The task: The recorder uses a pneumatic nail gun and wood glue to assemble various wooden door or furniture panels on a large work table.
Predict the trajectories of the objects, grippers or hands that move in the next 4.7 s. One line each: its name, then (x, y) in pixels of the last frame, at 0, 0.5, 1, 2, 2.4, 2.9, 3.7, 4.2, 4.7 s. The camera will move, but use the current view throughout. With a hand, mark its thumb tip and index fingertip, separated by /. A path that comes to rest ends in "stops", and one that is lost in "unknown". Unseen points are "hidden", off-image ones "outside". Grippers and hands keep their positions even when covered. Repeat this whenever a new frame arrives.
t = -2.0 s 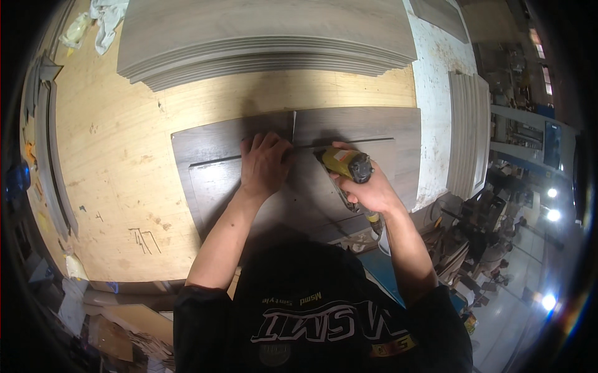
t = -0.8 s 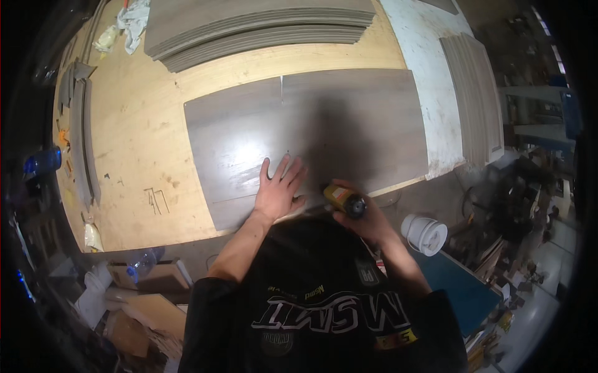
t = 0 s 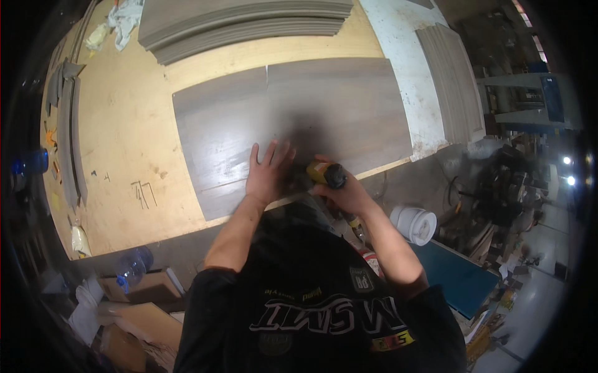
yellow pneumatic nail gun: (327, 177) (399, 140) (394, 128) (347, 128) (209, 152) (211, 157) (397, 113) (413, 113) (413, 113)
left hand: (293, 182)/(293, 152) (223, 199)/(206, 179) (216, 201)/(201, 183) (202, 154)/(196, 157) (215, 164)/(207, 162) (216, 166)/(207, 165) (206, 171)/(201, 168) (189, 147)/(186, 144) (143, 171)/(165, 161)
right hand: (318, 192)/(318, 162) (395, 141)/(393, 121) (392, 127)/(385, 110) (342, 137)/(331, 107) (207, 163)/(197, 141) (211, 168)/(201, 145) (394, 112)/(399, 86) (363, 106)/(369, 96) (425, 111)/(414, 107)

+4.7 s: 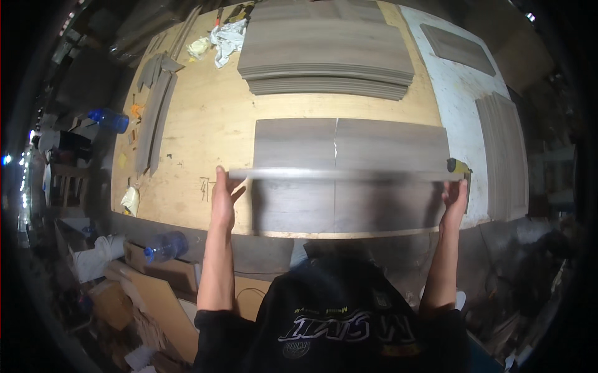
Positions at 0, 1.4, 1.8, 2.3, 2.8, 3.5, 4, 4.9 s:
gray framed door panel: (341, 174) (331, 189) (370, 178) (367, 173) (357, 156) (512, 167) (503, 158) (507, 156)
left hand: (216, 168)/(235, 169) (243, 184)/(240, 186) (217, 163)/(221, 165) (218, 156)/(219, 159) (245, 154)/(246, 153) (501, 144)/(497, 144) (489, 159)/(481, 167) (310, 85)/(300, 58)
right hand: (464, 179)/(456, 175) (393, 187)/(406, 177) (433, 188)/(445, 177) (458, 180)/(449, 183) (431, 175)/(429, 168) (514, 238)/(514, 234) (518, 222)/(517, 227) (467, 213)/(479, 209)

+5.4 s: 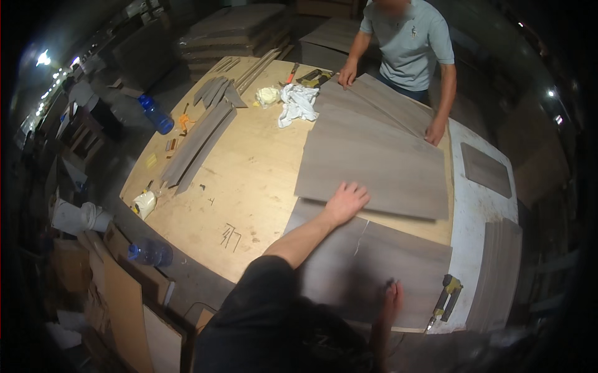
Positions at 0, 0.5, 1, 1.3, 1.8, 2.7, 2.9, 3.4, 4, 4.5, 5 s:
plain gray wood panel: (374, 173) (346, 282) (348, 285) (341, 277) (330, 277) stops
pair of long mitered trim strips: hidden hidden hidden hidden (202, 146) (198, 152) (196, 176) (243, 189) (253, 194) stops
long mitered trim strip: hidden hidden hidden hidden hidden (197, 153) (197, 177) (234, 185) (243, 188) (247, 191) (247, 191)
long mitered trim strip: hidden hidden hidden hidden hidden (172, 136) (172, 136) (172, 136) (172, 136) (172, 136) (198, 145)
left hand: (359, 205)/(362, 200) (319, 305)/(333, 298) (286, 296)/(287, 277) (276, 290)/(279, 275) (191, 193)/(185, 178) (186, 201)/(187, 190) (187, 227)/(199, 219) (227, 234)/(231, 234) (234, 231)/(236, 212) (219, 204)/(215, 186) (204, 197)/(203, 176)
right hand: (390, 291)/(399, 281) (385, 305)/(377, 299) (346, 311)/(356, 306) (340, 303)/(353, 298) (257, 280)/(261, 271) (227, 242)/(231, 235) (205, 216)/(211, 211) (234, 221)/(246, 220) (243, 234)/(256, 222) (248, 230)/(262, 220) (247, 234)/(262, 222)

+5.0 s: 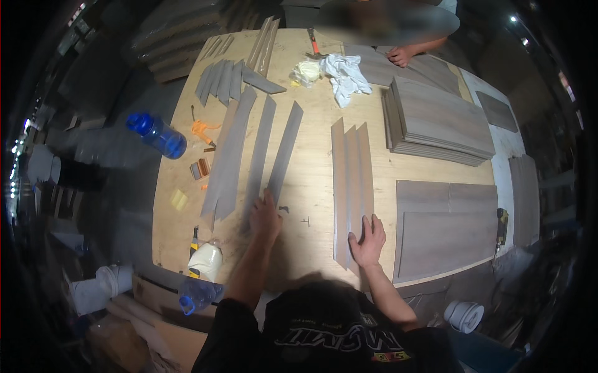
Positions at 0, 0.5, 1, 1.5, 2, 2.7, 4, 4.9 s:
long mitered trim strip: (283, 160) (307, 185) (328, 194) stops
long mitered trim strip: (258, 159) (258, 159) (258, 159) (272, 171) (280, 171) (290, 176) (314, 188) (314, 188)
long mitered trim strip: (234, 151) (234, 151) (234, 151) (234, 151) (234, 151) (234, 151) (234, 151) (269, 167)
left hand: (277, 216)/(265, 192) (319, 224)/(309, 206) (297, 218)/(287, 201) (272, 215)/(259, 197) (295, 217)/(276, 194) (300, 232)/(286, 213) (264, 219)/(257, 205) (258, 232)/(252, 214)

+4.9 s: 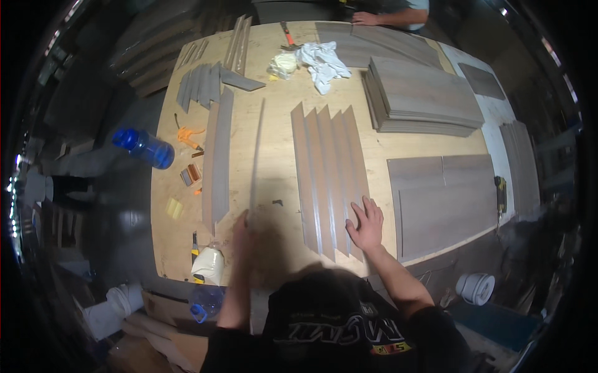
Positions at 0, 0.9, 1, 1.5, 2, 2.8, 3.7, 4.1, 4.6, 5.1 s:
pair of long mitered trim strips: (351, 173) (348, 176) (348, 183) (351, 187) (354, 188) (350, 182) (357, 193) stops
long mitered trim strip: (331, 177) (330, 179) (330, 185) (330, 191) (330, 191) (321, 197) (321, 190) stops
long mitered trim strip: (318, 179) (316, 181) (316, 187) (316, 196) (317, 196) (311, 197) (304, 186) stops
long mitered trim strip: (304, 177) (302, 178) (302, 184) (301, 191) (302, 191) hidden (245, 174) stops
long mitered trim strip: (257, 163) (239, 168) stops
left hand: (255, 229)/(247, 212) (323, 236)/(314, 216) (323, 244)/(315, 224) (317, 257)/(313, 235) (321, 253)/(311, 233) (316, 256)/(310, 237) (227, 269)/(217, 265) (202, 245)/(201, 242) (214, 123)/(209, 117) (206, 105)/(195, 99)
right hand: (349, 223)/(354, 205) (341, 230)/(349, 207) (344, 235)/(352, 213) (350, 236)/(357, 215) (339, 237)/(342, 218) (343, 206)/(347, 199) (227, 256)/(219, 241) (264, 197)/(265, 185) (255, 94)/(258, 79) (248, 94)/(256, 79)

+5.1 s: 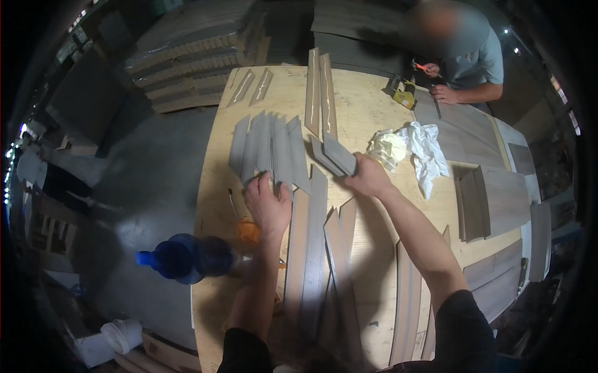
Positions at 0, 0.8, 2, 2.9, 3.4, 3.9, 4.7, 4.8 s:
plastic bag of wood glue: outside outside outside outside outside outside (283, 362) (288, 369)
pair of short mitered trim pieces: (335, 157) (387, 324) (374, 327) (376, 338) (376, 324) (378, 325) (383, 345) (383, 345)
short mitered trim piece: (265, 151) (352, 318) (349, 339) (358, 343) (358, 343) (360, 340) (361, 345) (361, 345)
short mitered trim piece: hidden hidden hidden (268, 162) (346, 340) (344, 339) (347, 347) (347, 347)
left hand: (282, 186)/(265, 173) (349, 327)/(342, 327) (361, 347)/(362, 335) (276, 183)/(266, 184) (338, 364)/(337, 362) (357, 358)/(352, 346) (290, 362)/(267, 362) (295, 369)/(275, 365)
right hand: (345, 183)/(351, 159) (380, 335)/(390, 316) (370, 342)/(372, 330) (386, 347)/(388, 337) (355, 348)/(364, 329) (361, 343)/(367, 325) outside/(329, 365) outside/(332, 359)

